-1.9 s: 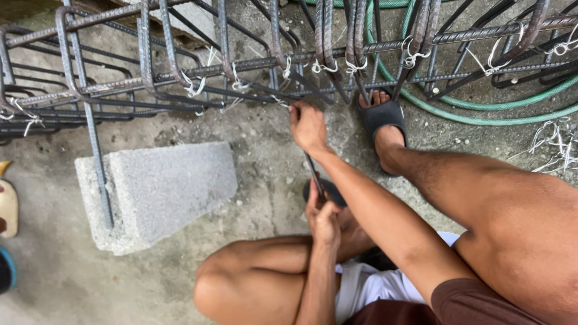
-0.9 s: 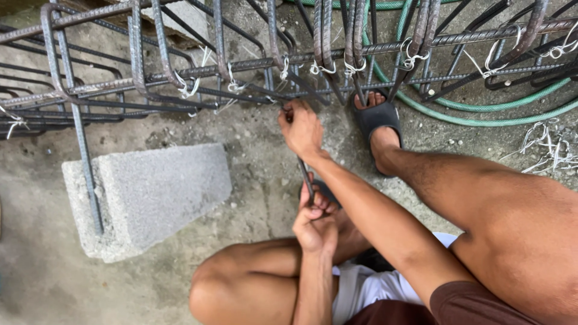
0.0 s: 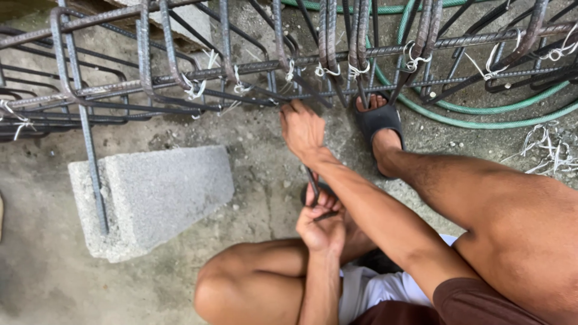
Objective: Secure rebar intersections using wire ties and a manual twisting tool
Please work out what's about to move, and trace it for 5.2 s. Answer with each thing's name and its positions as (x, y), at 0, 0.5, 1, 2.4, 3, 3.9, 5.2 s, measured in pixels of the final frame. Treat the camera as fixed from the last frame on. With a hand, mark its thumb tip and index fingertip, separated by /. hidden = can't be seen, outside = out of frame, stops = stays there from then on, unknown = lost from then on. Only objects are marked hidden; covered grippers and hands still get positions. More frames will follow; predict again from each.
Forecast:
hooked metal twisting tool: (309, 174) (306, 164) (305, 161) (307, 154) (313, 146) (319, 151) (317, 169)
left hand: (317, 212)/(313, 174) (319, 212)/(314, 172) (312, 213)/(315, 171) (328, 191)/(319, 182) (349, 193)/(350, 177) (350, 203)/(349, 182) (327, 193)/(327, 187)
right hand: (282, 115)/(284, 114) (284, 115)/(285, 111) (287, 113)/(294, 88) (273, 96)/(283, 97) (272, 97)/(281, 95) (272, 97)/(284, 95) (300, 116)/(305, 116)

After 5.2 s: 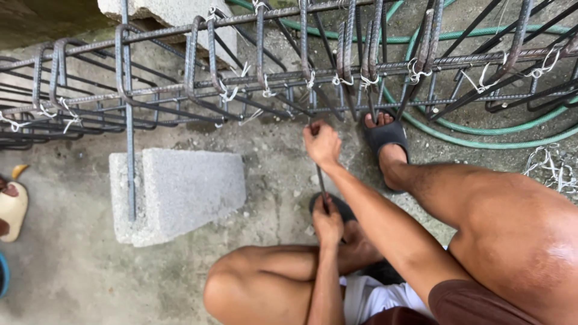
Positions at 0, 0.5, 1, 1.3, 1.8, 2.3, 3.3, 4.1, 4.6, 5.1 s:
hooked metal twisting tool: (321, 179) (308, 181) (269, 79) outside outside outside outside outside hidden hidden
long rebar cage: (330, 59) (330, 59) (330, 59) (339, 53) (328, 58) (329, 56) (331, 60) (380, 55) (355, 61) (322, 68)
left hand: (330, 201)/(329, 196) (335, 205)/(338, 212) (275, 135)/(268, 146) (271, 30)/(254, 34) (268, 15)/(249, 18) (268, 14)/(261, 32) (268, 13)/(261, 33) (278, 21)/(264, 38) unknown
right hand: (307, 129)/(311, 130) (289, 147)/(294, 152) (431, 167)/(444, 163) (386, 148)/(410, 102) (371, 126)/(385, 106) (367, 132)/(382, 99) (368, 126)/(389, 104) (382, 139)/(406, 144) (400, 155)/(411, 171) (303, 143)/(311, 169)

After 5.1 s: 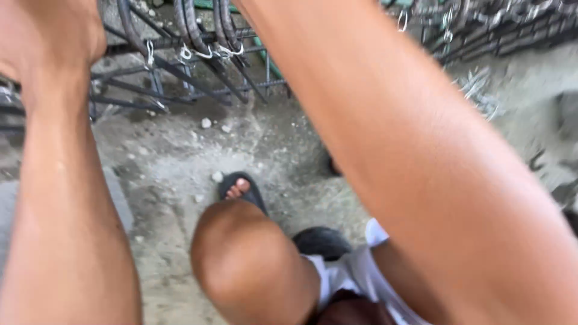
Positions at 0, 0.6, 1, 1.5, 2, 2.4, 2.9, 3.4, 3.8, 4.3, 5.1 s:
hooked metal twisting tool: hidden outside outside outside outside outside outside outside outside outside (154, 195)
long rebar cage: (194, 45) (189, 16) (190, 13) (197, 26) (197, 14) (194, 24) (196, 20) (192, 24) (195, 21) (190, 19) (182, 34)
left hand: (36, 31)/(25, 47) outside outside outside outside outside outside outside outside outside (166, 220)/(170, 212)
right hand: (171, 153)/(205, 180) (240, 105)/(256, 68) (253, 96)/(254, 70) (251, 72)/(249, 83) (248, 99)/(256, 82) (272, 71)/(279, 66) (281, 67)/(285, 70) (277, 70)/(280, 71) (277, 70)/(280, 69) (264, 72)/(271, 69) (268, 91)/(272, 71)

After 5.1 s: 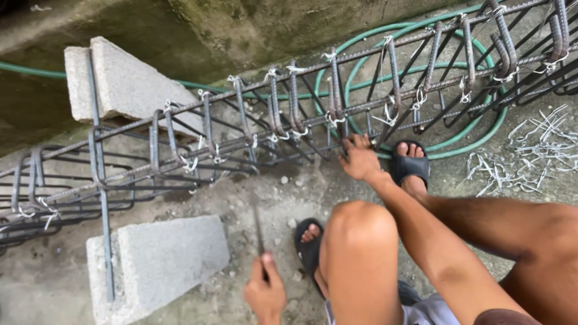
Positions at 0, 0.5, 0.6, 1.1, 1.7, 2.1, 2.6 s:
hooked metal twisting tool: (259, 239) (288, 203) (288, 202) (291, 193) (290, 194) (293, 189) (305, 184)
long rebar cage: (280, 122) (284, 126) (285, 126) (289, 128) (296, 127) stops
left hand: (267, 259)/(268, 253) (303, 235)/(285, 205) (293, 226)/(284, 202) (295, 212)/(287, 199) (290, 217)/(286, 201) (288, 209)/(287, 197) (304, 208)/(299, 193)

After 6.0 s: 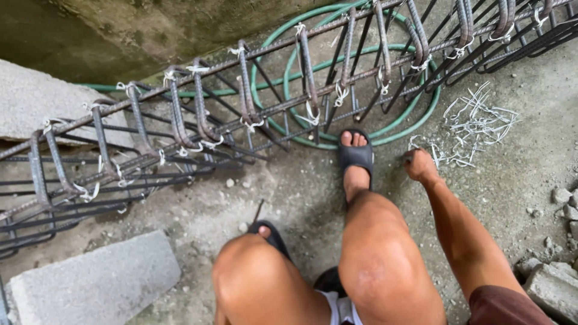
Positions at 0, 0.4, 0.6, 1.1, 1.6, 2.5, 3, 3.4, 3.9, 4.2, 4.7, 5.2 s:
hooked metal twisting tool: hidden (254, 216) (256, 210) (192, 266) (266, 244) (339, 218) (290, 200) (324, 187) (303, 197) (271, 191) (199, 191) (214, 181)
looped wire tie: (411, 149) (414, 152) (418, 157) (362, 191) (268, 287) (343, 244) (336, 214) (321, 225) (325, 206) (293, 190) (253, 135) (252, 136)
right hand: (404, 160)/(401, 157) (418, 157)/(417, 153) (426, 151)/(422, 142) (408, 171)/(407, 174) (305, 264)/(296, 260) (356, 170)/(333, 166) (334, 183)/(310, 167) (316, 163)/(290, 165) (317, 167)/(301, 161) (286, 180)/(273, 173) (266, 135)/(276, 143) (265, 133)/(269, 143)

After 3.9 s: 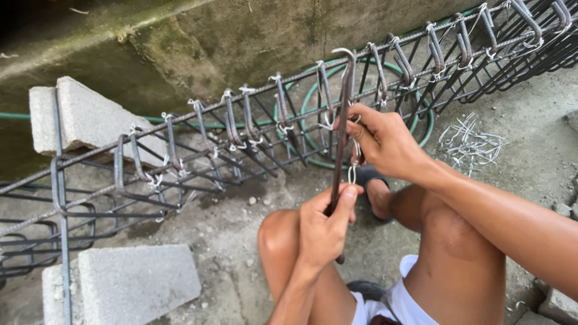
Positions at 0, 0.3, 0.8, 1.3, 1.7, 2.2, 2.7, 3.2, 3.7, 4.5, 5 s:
hooked metal twisting tool: (340, 149) (318, 149) (271, 150) (275, 151) (278, 145) (275, 130) (276, 140) (275, 148) (270, 144) (279, 133) (284, 137)
looped wire tie: (356, 153) (333, 149) (296, 129) (292, 136) (293, 134) (291, 132) (295, 129) (292, 129) (290, 126) (290, 128) hidden
left hand: (352, 194)/(361, 193) (340, 179)/(349, 182) (269, 179)/(266, 161) (275, 177)/(273, 156) (276, 176)/(273, 157) (273, 166)/(270, 142) (273, 174)/(269, 156) (272, 178)/(269, 160) (269, 177)/(263, 159) (278, 163)/(273, 144) (280, 168)/(276, 149)
right hand: (349, 129)/(339, 125) (328, 143)/(318, 141) (307, 128)/(312, 136) (302, 133)/(303, 143) (302, 134)/(304, 142) (302, 132)/(305, 144) (312, 137)/(316, 138) (314, 121)/(314, 121) (308, 113)/(307, 113) stops

